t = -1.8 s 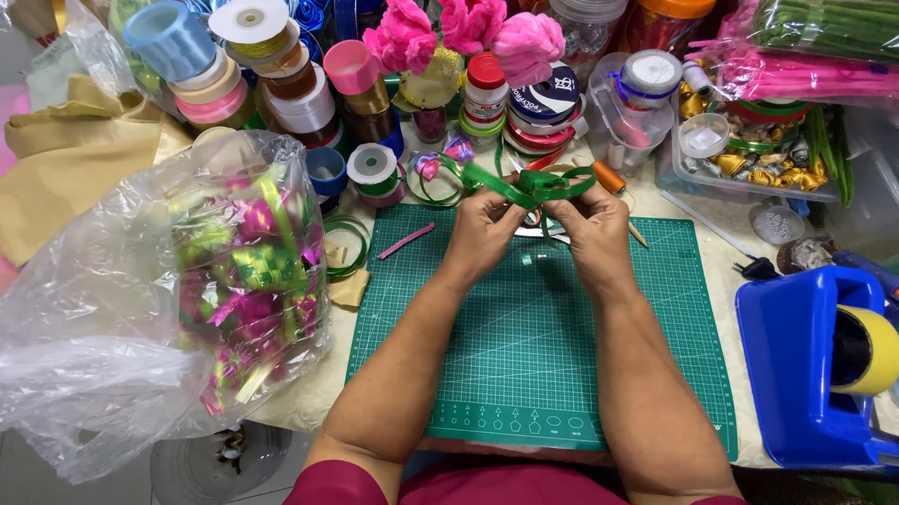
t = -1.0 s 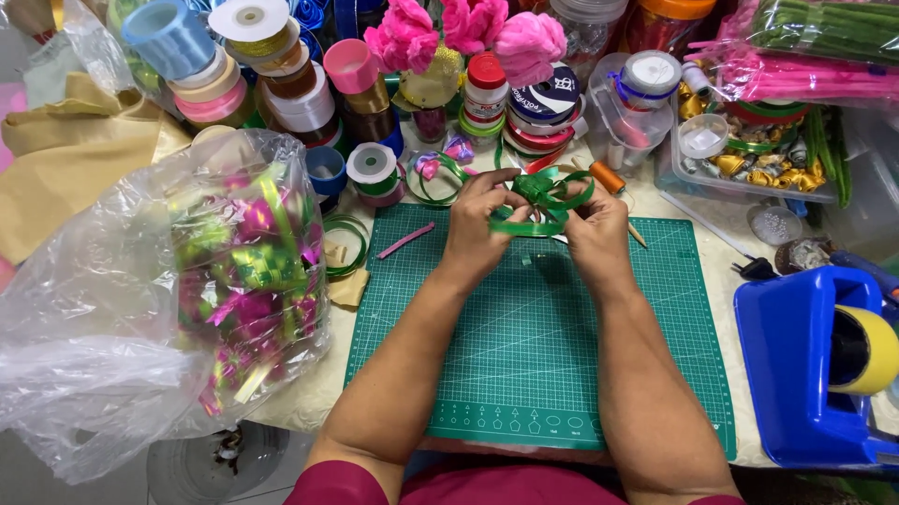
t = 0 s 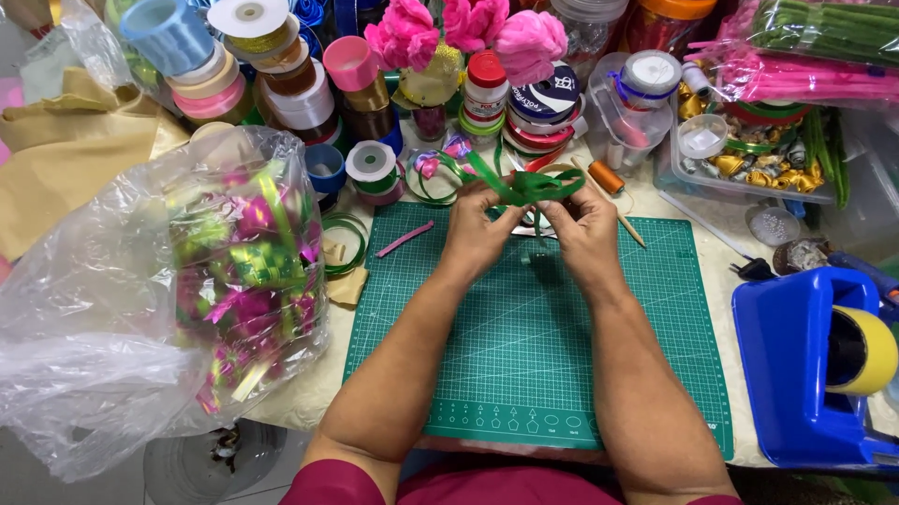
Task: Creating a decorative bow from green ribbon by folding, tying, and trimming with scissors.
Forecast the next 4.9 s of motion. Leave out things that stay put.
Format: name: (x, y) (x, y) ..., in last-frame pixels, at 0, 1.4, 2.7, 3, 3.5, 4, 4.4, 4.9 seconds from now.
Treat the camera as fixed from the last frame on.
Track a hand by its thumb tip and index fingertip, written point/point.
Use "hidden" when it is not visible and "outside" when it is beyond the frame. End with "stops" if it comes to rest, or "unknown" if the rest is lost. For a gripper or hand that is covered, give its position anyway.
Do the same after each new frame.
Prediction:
green woven ribbon bow: (530, 188) (534, 209) (533, 211) (530, 215) (526, 220) (504, 202) (499, 202) (494, 202)
left hand: (530, 205)/(529, 202) (537, 194)/(542, 183) (529, 191)/(538, 177) (523, 192)/(532, 181) (530, 195)/(530, 201) (490, 176)/(498, 171) (484, 177)/(498, 166) (474, 170)/(490, 169)
right hand: (533, 190)/(530, 196) (541, 195)/(543, 200) (552, 192)/(553, 184) (542, 201)/(567, 186) (517, 208)/(542, 197) (524, 209)/(529, 197) (511, 220)/(520, 205) (508, 219)/(516, 204)

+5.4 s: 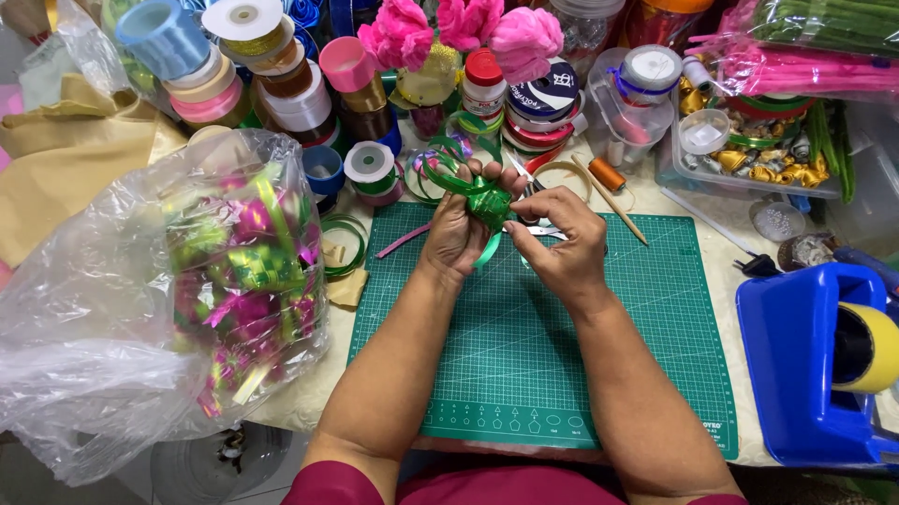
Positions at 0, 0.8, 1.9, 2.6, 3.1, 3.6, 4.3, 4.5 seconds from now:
green woven ribbon bow: (489, 203) (491, 204) (545, 172) (540, 172) (541, 173) stops
left hand: (465, 168)/(478, 169) (486, 179)/(493, 175) (546, 203)/(524, 173) (525, 187)/(516, 186) (541, 201)/(532, 202) stops
right hand: (505, 219)/(512, 207) (498, 222)/(514, 220) (549, 184)/(552, 190) (535, 190)/(541, 196) (545, 186)/(552, 194) (544, 189)/(551, 195) (540, 193)/(546, 205) (544, 203)/(554, 214)

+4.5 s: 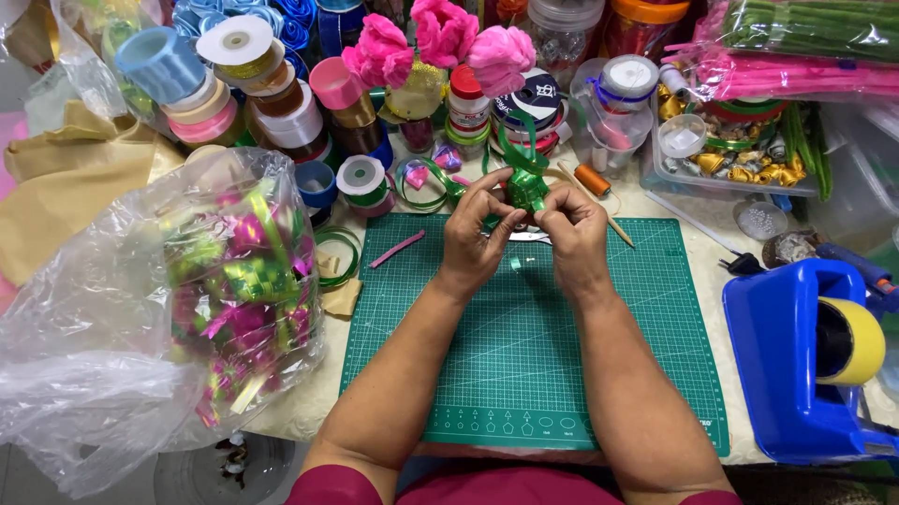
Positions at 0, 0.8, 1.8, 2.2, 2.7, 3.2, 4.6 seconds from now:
green woven ribbon bow: (527, 188) (527, 181) (489, 220) (482, 220) (485, 223) (494, 223) (515, 189)
left hand: (521, 207)/(513, 211) (523, 210)/(513, 213) (475, 179)/(487, 184) (473, 176)/(483, 182) (475, 180)/(486, 187) (503, 201)/(510, 184) (504, 197)/(498, 188)
right hand: (529, 209)/(539, 219) (534, 197)/(531, 205) (509, 227)/(513, 235) (495, 231)/(499, 238) (494, 234)/(499, 242) (488, 236)/(483, 208) (515, 210)/(532, 194)

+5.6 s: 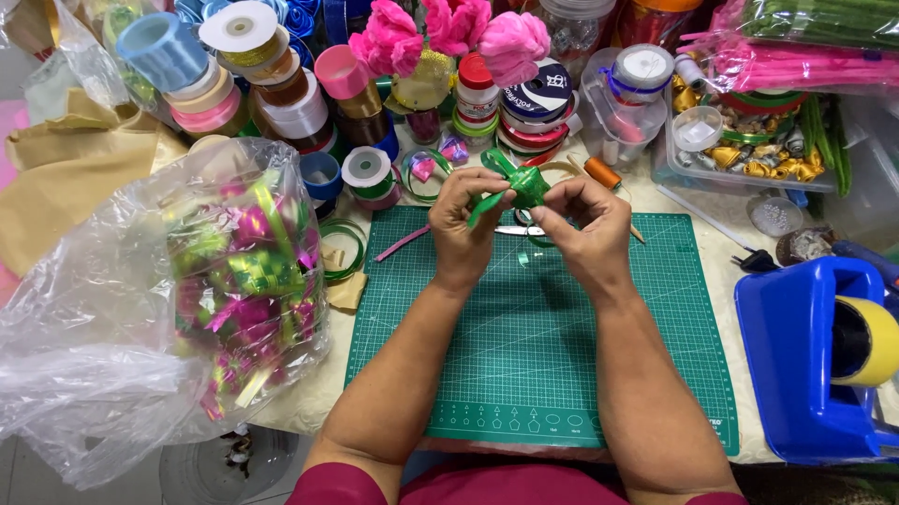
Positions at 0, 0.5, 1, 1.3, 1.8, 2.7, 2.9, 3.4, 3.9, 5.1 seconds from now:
green woven ribbon bow: (527, 187) (526, 187) (529, 188) (527, 185) (524, 187) (514, 186) (503, 176) (528, 197) (517, 189) (520, 184)
left hand: (510, 189)/(504, 183) (509, 187)/(504, 184) (514, 195)/(509, 191) (512, 191)/(505, 187) (510, 191)/(503, 186) (485, 175)/(485, 176) (477, 167)/(474, 168) (477, 165)/(477, 149) (507, 188)/(509, 168) (516, 189)/(525, 180)
right hand: (532, 210)/(547, 204) (539, 198)/(544, 204) (538, 200)/(544, 205) (540, 198)/(541, 206) (537, 201)/(539, 209) (553, 192)/(546, 204) (523, 211)/(534, 172) (540, 193)/(541, 168) (535, 193)/(541, 181) (523, 200)/(526, 205)

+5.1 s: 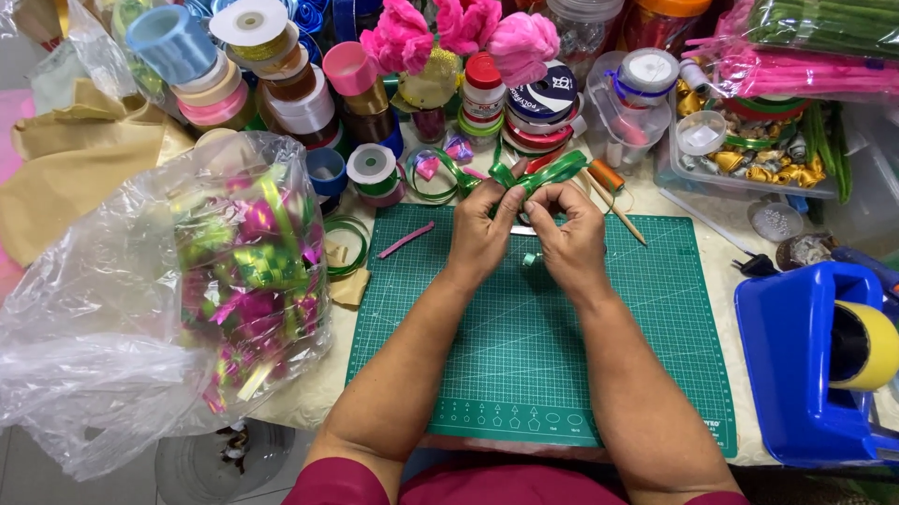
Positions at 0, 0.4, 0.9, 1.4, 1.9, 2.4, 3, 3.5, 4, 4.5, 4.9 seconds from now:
green woven ribbon bow: (525, 184) (523, 179) (527, 181) (530, 183) (530, 185) (532, 187) (536, 200) (538, 199) (516, 178) (526, 183) (530, 187)
left hand: (521, 189)/(530, 180) (521, 187)/(530, 162) (523, 188)/(530, 162) (523, 189)/(528, 162) (523, 186)/(528, 159) (522, 184)/(532, 160) (514, 184)/(535, 203) (536, 197)/(532, 183) (504, 177)/(498, 182) (520, 184)/(512, 166) (514, 183)/(513, 171)
right hand: (528, 200)/(530, 204) (524, 199)/(528, 201) (524, 204)/(529, 205) (522, 208)/(524, 214) (523, 214)/(529, 221) (522, 214)/(528, 224) (541, 190)/(545, 163) (550, 182)/(546, 179) (519, 203)/(529, 188) (522, 205)/(538, 202) (524, 215)/(546, 214)

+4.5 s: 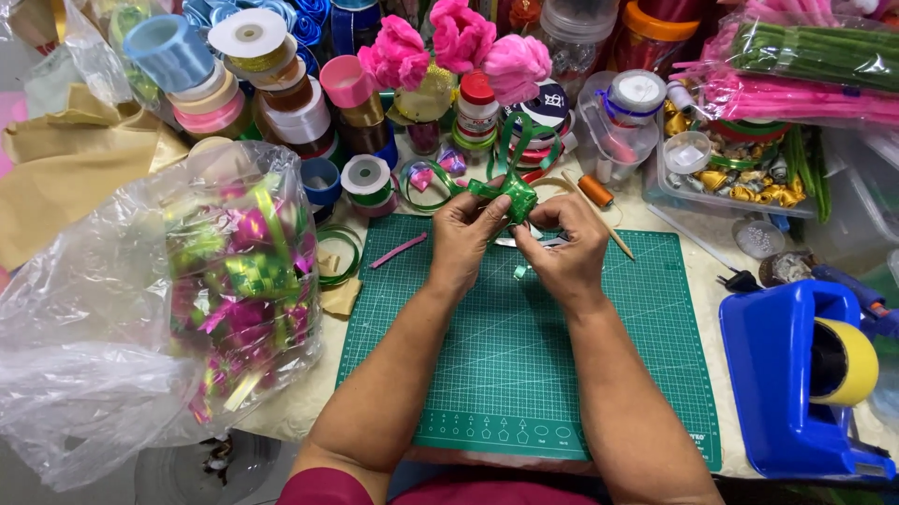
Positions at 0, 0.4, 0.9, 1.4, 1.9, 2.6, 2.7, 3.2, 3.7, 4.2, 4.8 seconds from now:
green woven ribbon bow: (518, 198) (522, 202) (523, 203) (542, 183) (547, 182) (539, 189) (536, 189) (528, 191) (528, 193) (527, 213) (529, 223)
left hand: (513, 199)/(505, 180) (506, 198)/(506, 186) (508, 195)/(509, 181) (489, 197)/(491, 174) (534, 219)/(526, 201) (524, 212)/(528, 211) (517, 206)/(520, 208) (508, 207)/(507, 211) (506, 207)/(506, 216) (507, 218)/(512, 220) (520, 214)/(522, 196)
right hand: (515, 220)/(530, 217) (516, 230)/(537, 229) (517, 232)/(533, 232) (539, 206)/(538, 216) (544, 204)/(544, 218) (532, 209)/(538, 224) (527, 217)/(535, 230) (521, 220)/(528, 234) (520, 221)/(526, 234) (518, 227)/(521, 207) (526, 213)/(527, 202)

